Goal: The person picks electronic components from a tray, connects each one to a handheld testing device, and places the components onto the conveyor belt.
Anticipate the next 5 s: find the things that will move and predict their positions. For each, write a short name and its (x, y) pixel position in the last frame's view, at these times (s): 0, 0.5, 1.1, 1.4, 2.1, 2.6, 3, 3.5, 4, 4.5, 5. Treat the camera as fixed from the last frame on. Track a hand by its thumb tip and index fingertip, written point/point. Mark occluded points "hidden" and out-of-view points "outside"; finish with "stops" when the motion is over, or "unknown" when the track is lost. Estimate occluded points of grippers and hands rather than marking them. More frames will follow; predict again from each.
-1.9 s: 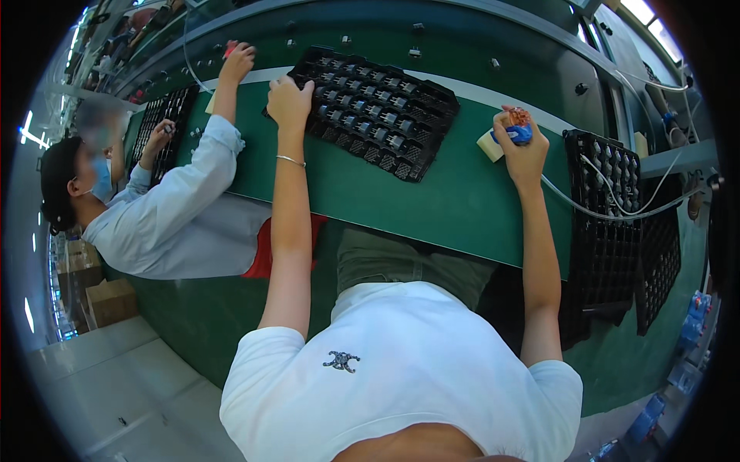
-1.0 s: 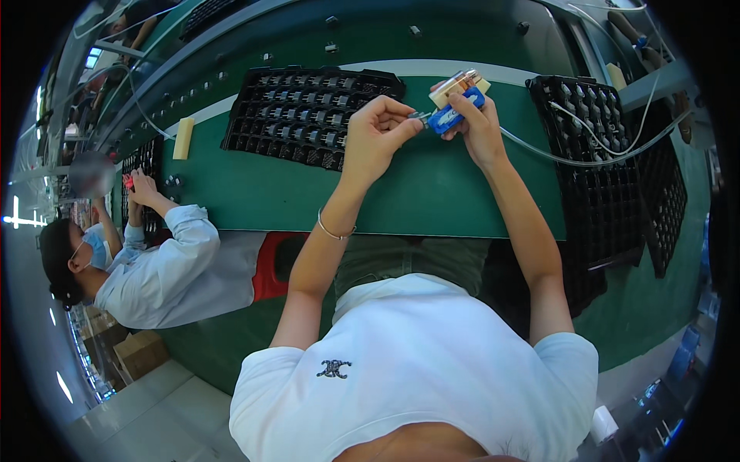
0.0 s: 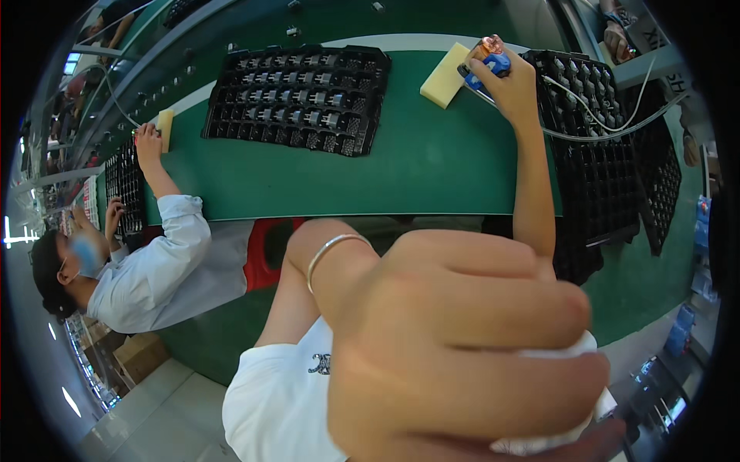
blue handheld tester: (489, 61) (466, 64) (464, 62) (463, 52) outside (478, 71) (457, 85) (443, 92) (518, 63) (470, 64) (465, 62)
small pronged component: hidden hidden hidden hidden hidden (231, 95) (420, 88) (423, 91) (489, 60) hidden hidden
left hand: (511, 374)/(536, 378) (523, 421)/(548, 434) (526, 431)/(551, 452) (488, 434)/outside (245, 100)/(239, 102) (247, 87)/(236, 93) (418, 105)/(413, 85) (425, 103)/(411, 92) (263, 105)/(246, 110) (252, 107)/(244, 115) (264, 104)/(277, 99)
right hand: (471, 60)/(481, 48) (449, 69)/(466, 53) (447, 68)/(465, 52) (446, 58)/(462, 40) (430, 0)/outside (466, 60)/(464, 53) (466, 67)/(441, 65) (448, 75)/(428, 78) (509, 53)/(516, 44) (457, 71)/(472, 55) (454, 70)/(467, 54)

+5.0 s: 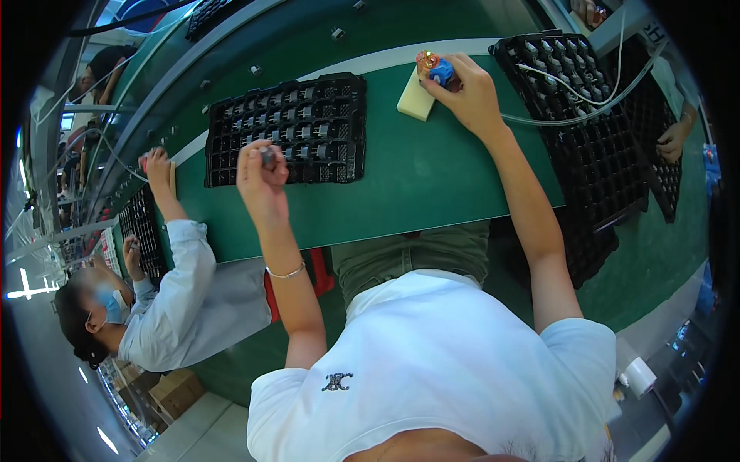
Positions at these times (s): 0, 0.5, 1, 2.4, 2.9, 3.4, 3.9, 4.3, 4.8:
blue handheld tester: (436, 69) (426, 42) (407, 1) (450, 66) (440, 70) (437, 67) (407, 2) (401, 70) (396, 101)
small pronged component: (268, 156) (352, 148) (332, 146) hidden hidden hidden hidden (327, 36) (327, 36)
small pronged component: hidden hidden hidden hidden (299, 131) (351, 125) (353, 122) (358, 108) (370, 117)
left hand: (253, 150)/(264, 142) (354, 147)/(351, 133) (337, 139)/(332, 132) (266, 149)/(252, 158) (305, 138)/(294, 129) (354, 131)/(346, 117) (357, 130)/(350, 118) (357, 117)/(349, 103) (370, 124)/(360, 112)
right hand: (427, 79)/(437, 60) (414, 51)/(424, 36) (395, 13)/(407, 4) (435, 71)/(448, 53) (425, 79)/(437, 61) (421, 76)/(433, 57) (399, 11)/(413, 4) (388, 69)/(385, 61) (385, 103)/(378, 95)

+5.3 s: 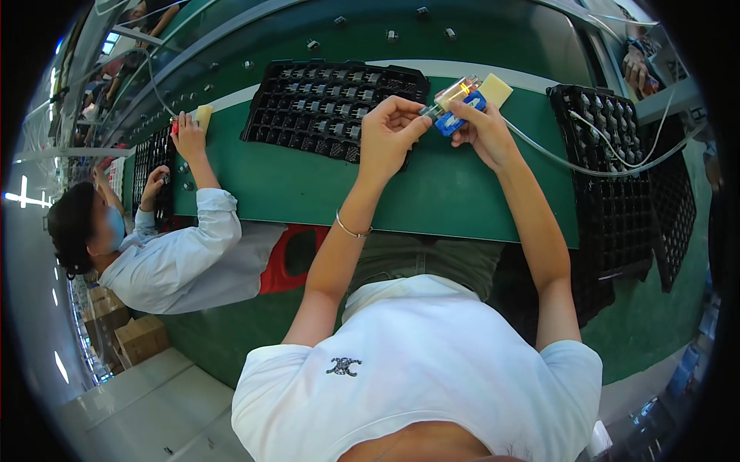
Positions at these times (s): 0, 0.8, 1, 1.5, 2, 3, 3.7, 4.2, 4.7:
blue handheld tester: (459, 106) (503, 94) (502, 95) (502, 96) (484, 19) (464, 110) (504, 94) (501, 94) (500, 66)
small pronged component: (430, 113) hidden hidden hidden hidden (449, 29) stops
small pronged component: hidden hidden (301, 94) (410, 121) (395, 123) (435, 118) hidden hidden hidden
small pronged component: hidden hidden hidden hidden hidden hidden hidden (318, 62) (407, 119)
left hand: (429, 121)/(423, 112) (306, 98)/(291, 106) (310, 92)/(301, 98) (404, 128)/(401, 116) (406, 128)/(399, 117) (444, 126)/(431, 110) (294, 65)/(280, 74) (313, 61)/(313, 62) (407, 119)/(406, 111)
right hand: (451, 103)/(443, 99) (490, 99)/(506, 84) (489, 100)/(505, 85) (488, 99)/(503, 86) (473, 28)/(486, 23) (457, 108)/(447, 100) (490, 100)/(505, 83) (488, 100)/(501, 86) (486, 70)/(497, 59)

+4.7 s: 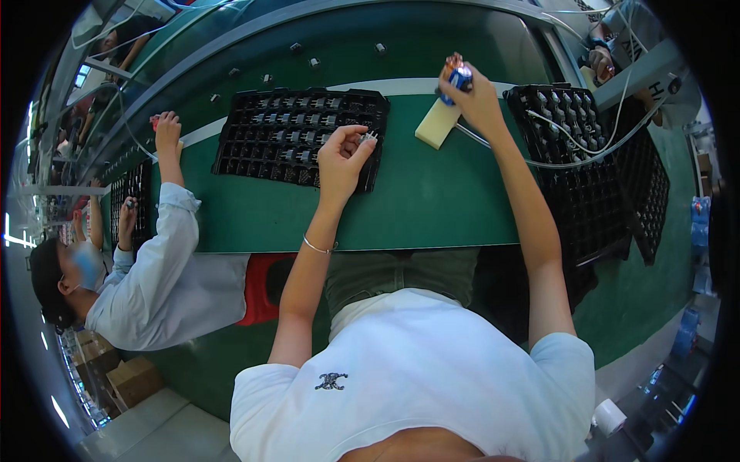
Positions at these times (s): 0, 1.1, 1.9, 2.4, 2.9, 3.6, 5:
blue handheld tester: (456, 76) (417, 117) (459, 103) (457, 106) (457, 53) (435, 85) (457, 104)
small pronged component: (368, 140) (386, 126) hidden hidden hidden (390, 29) (390, 29)
small pronged component: hidden hidden hidden (311, 104) (360, 143) (380, 126) hidden
left hand: (369, 140)/(367, 132) (393, 137)/(383, 128) (273, 98)/(257, 105) (312, 108)/(306, 103) (365, 147)/(361, 137) (380, 133)/(378, 122) (267, 103)/(256, 109)
right hand: (442, 82)/(452, 70) (406, 119)/(401, 111) (447, 112)/(460, 93) (445, 113)/(460, 95) (440, 63)/(452, 57) (427, 72)/(422, 79) (443, 111)/(459, 94)

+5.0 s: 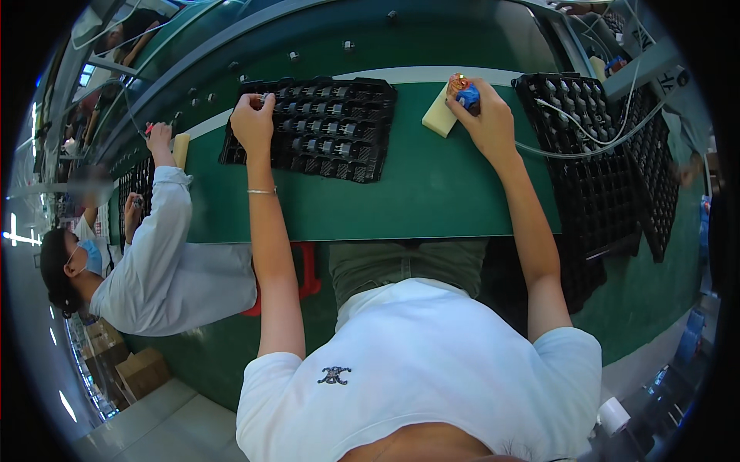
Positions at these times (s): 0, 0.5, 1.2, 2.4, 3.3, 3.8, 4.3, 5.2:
blue handheld tester: (465, 91) (465, 92) (465, 93) (449, 33) (428, 105) (452, 104) (468, 92) (466, 70)
small pronged component: (259, 99) (369, 124) (371, 125) (364, 123) (385, 119) (413, 111) hidden hidden
small pronged component: hidden hidden hidden hidden hidden hidden (281, 121) (361, 123)
left hand: (272, 94)/(262, 99) (374, 131)/(370, 120) (374, 133)/(369, 122) (376, 135)/(370, 119) (402, 126)/(394, 111) (359, 125)/(339, 112) (292, 118)/(277, 122) (368, 128)/(363, 121)
right hand: (451, 99)/(466, 81) (451, 100)/(465, 83) (452, 104)/(466, 86) (435, 44)/(449, 35) (416, 99)/(410, 95) (443, 101)/(436, 98) (453, 100)/(469, 84) (453, 77)/(463, 69)

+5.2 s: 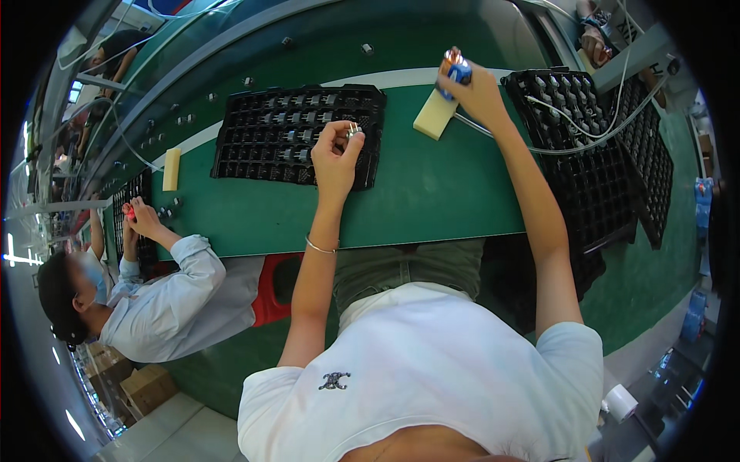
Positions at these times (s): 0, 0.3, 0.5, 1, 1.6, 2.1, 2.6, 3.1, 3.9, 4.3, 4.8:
blue handheld tester: (454, 70) (443, 25) (439, 26) (421, 111) (467, 93) (457, 95) (457, 93) (456, 31) (421, 99) (417, 113) (461, 93)
small pronged component: (353, 131) (350, 133) (349, 132) (387, 127) hidden hidden hidden hidden (418, 39) stops
small pronged component: hidden hidden hidden hidden hidden (286, 142) (354, 137) (352, 137) (387, 121) (393, 127) hidden
left hand: (359, 134)/(354, 128) (356, 135)/(354, 125) (354, 132)/(349, 119) (392, 131)/(387, 121) (310, 137)/(294, 138) (294, 144)/(282, 146) (358, 141)/(353, 131) (356, 140)/(352, 130) (388, 129)/(384, 112) (398, 136)/(384, 125) (297, 133)/(279, 138)
right hand: (442, 78)/(452, 69) (432, 35)/(445, 31) (428, 36)/(441, 31) (408, 115)/(404, 102) (447, 99)/(450, 88) (446, 103)/(457, 85) (444, 104)/(456, 83) (441, 40)/(455, 36) (406, 98)/(402, 94) (409, 113)/(400, 112) (448, 99)/(460, 83)

